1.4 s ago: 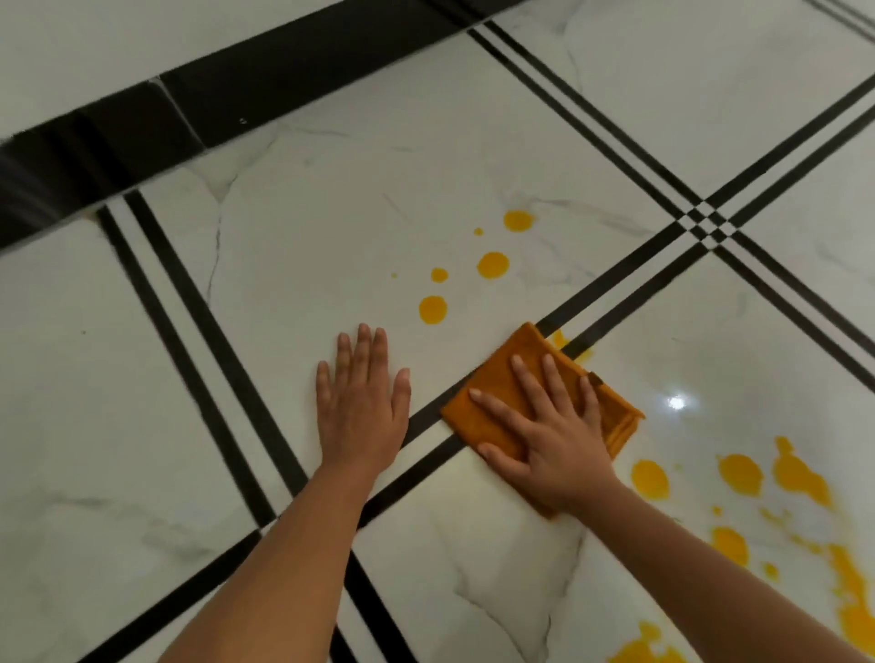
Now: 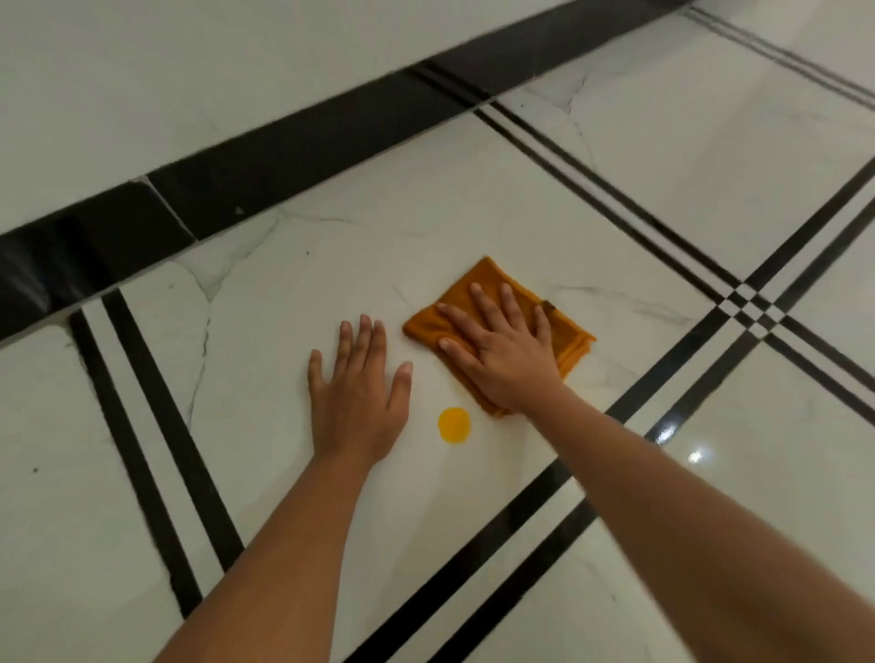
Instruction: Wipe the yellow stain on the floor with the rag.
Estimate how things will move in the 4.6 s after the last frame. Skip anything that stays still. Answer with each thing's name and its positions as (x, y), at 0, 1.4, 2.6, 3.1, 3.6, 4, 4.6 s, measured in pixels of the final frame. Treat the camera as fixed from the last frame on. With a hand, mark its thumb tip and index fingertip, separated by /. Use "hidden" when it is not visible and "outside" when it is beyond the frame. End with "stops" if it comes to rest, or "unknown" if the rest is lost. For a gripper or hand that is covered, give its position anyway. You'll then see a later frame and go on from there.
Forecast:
orange rag: (498, 332) (439, 397) (806, 655) outside outside (844, 598) outside
left hand: (403, 363)/(375, 320) (329, 447)/(304, 390) outside/(557, 566) outside/(668, 580) outside/(843, 574) outside/(832, 511) outside
right hand: (441, 335)/(442, 296) (393, 410)/(380, 363) outside/(710, 589) (814, 624)/(809, 552) outside outside outside

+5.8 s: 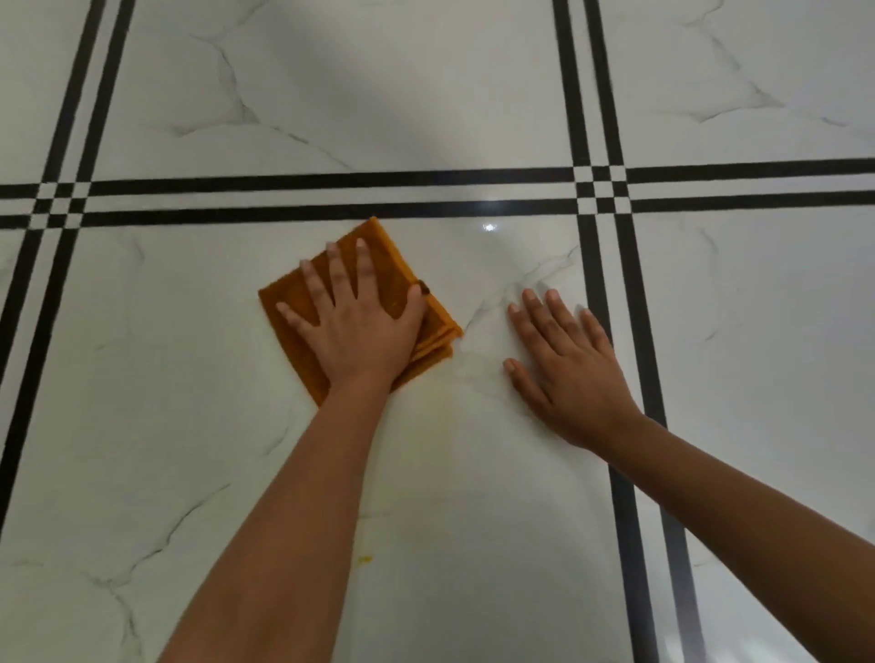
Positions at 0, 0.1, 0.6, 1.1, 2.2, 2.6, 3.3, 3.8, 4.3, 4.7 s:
orange rag: (361, 312) (400, 367) (292, 446) outside outside (295, 543) (420, 526) (477, 415) (300, 504) (235, 617)
left hand: (419, 284)/(358, 236) (466, 361)/(426, 288) (357, 433)/(305, 362) (350, 629)/(288, 542) outside outside (256, 651)/(212, 590) (292, 550)/(251, 488) outside outside
right hand: (509, 358)/(517, 300) (506, 359)/(513, 299) (426, 469)/(410, 406) (349, 549)/(333, 477) outside/(123, 662) (238, 622)/(211, 541) (400, 585)/(346, 542) (432, 450)/(396, 399) (249, 572)/(217, 515) outside

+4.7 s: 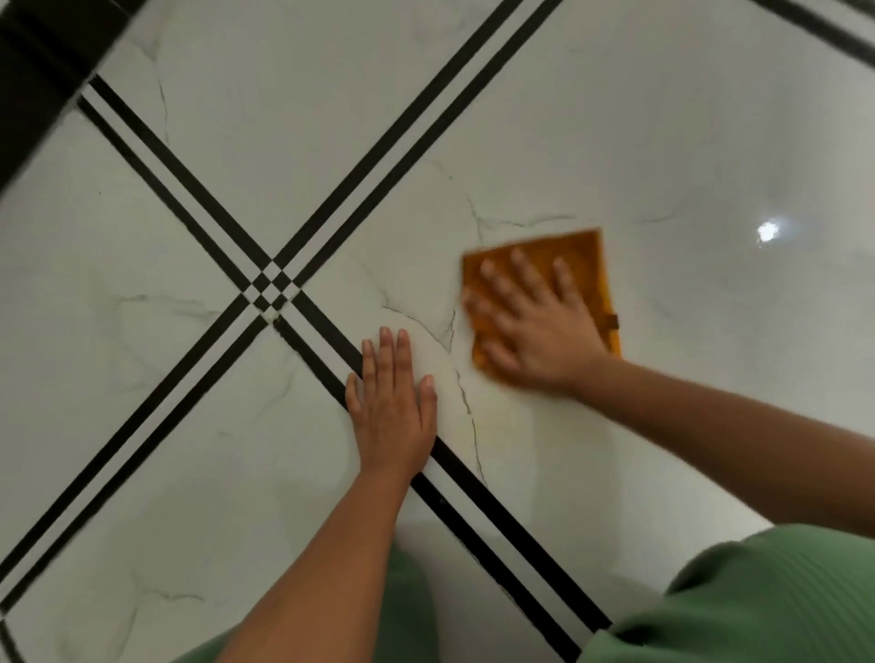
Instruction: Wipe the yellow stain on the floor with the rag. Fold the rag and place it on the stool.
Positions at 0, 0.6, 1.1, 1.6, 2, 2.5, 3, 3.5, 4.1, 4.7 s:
orange rag: (539, 306) (585, 357) (780, 289) (859, 287) hidden hidden hidden hidden hidden hidden
left hand: (424, 378)/(396, 331) (460, 364)/(442, 310) (585, 338)/(571, 278) (672, 277)/(639, 224) unknown
right hand: (485, 341)/(469, 292) (531, 395)/(516, 333) (699, 291)/(710, 236) outside unknown

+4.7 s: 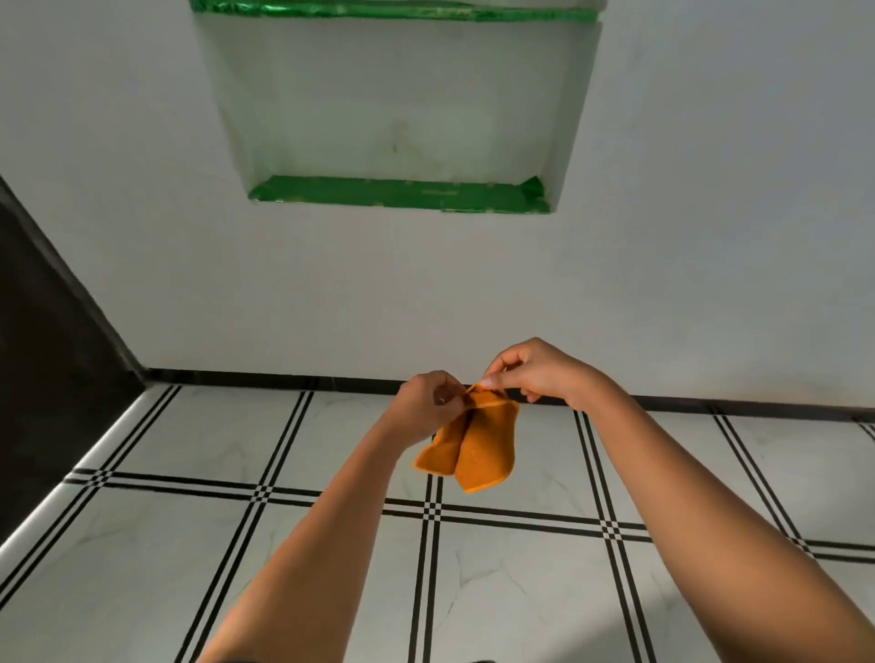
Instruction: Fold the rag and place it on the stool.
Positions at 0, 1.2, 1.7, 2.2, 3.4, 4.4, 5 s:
orange rag: (472, 437) (431, 420) (433, 413) (436, 421) (427, 375) (416, 347) (422, 325)
left hand: (464, 399)/(465, 394) (410, 402)/(411, 392) (425, 410)/(425, 402) (410, 382)/(415, 345) (418, 288)/(409, 292) (357, 248)/(358, 263) (396, 289)/(416, 309)
right hand: (477, 382)/(481, 383) (450, 363)/(450, 363) (457, 351)/(467, 334) (456, 348)/(446, 338) (463, 275)/(465, 274) (435, 282)/(431, 282) (415, 268)/(421, 238)

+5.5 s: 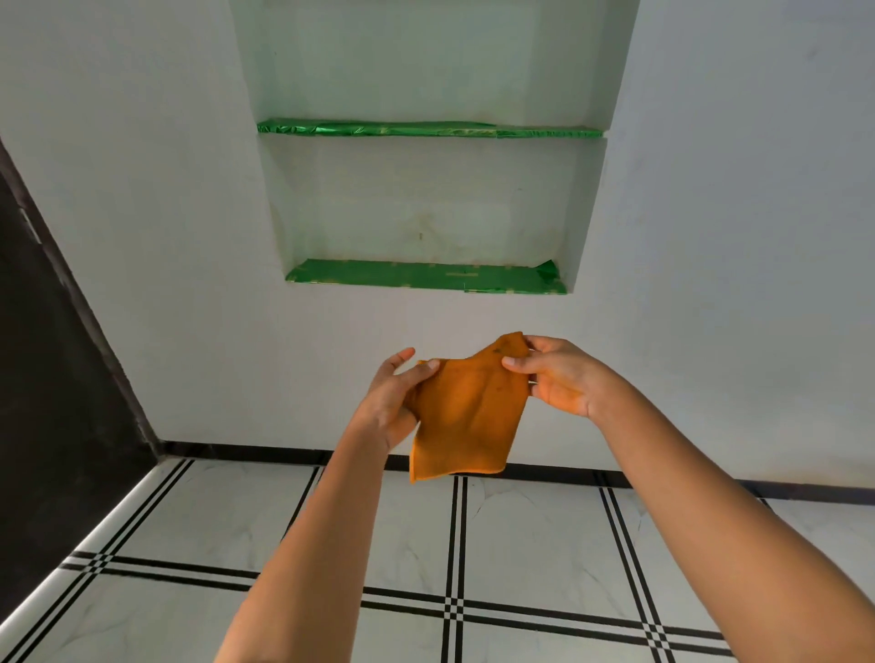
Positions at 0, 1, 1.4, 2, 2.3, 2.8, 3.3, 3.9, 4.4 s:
orange rag: (469, 410) (459, 392) (441, 425) (447, 409) (439, 444) (544, 501) outside hidden hidden
left hand: (441, 364)/(422, 351) (426, 323)/(428, 325) (390, 365)/(384, 371) (430, 392)/(418, 384) (455, 415)/(447, 395) (520, 440)/(508, 429) outside unknown
right hand: (498, 364)/(497, 344) (502, 340)/(501, 336) (469, 388)/(473, 369) (466, 378)/(473, 372) (445, 437)/(452, 397) (531, 466)/(542, 458) outside unknown

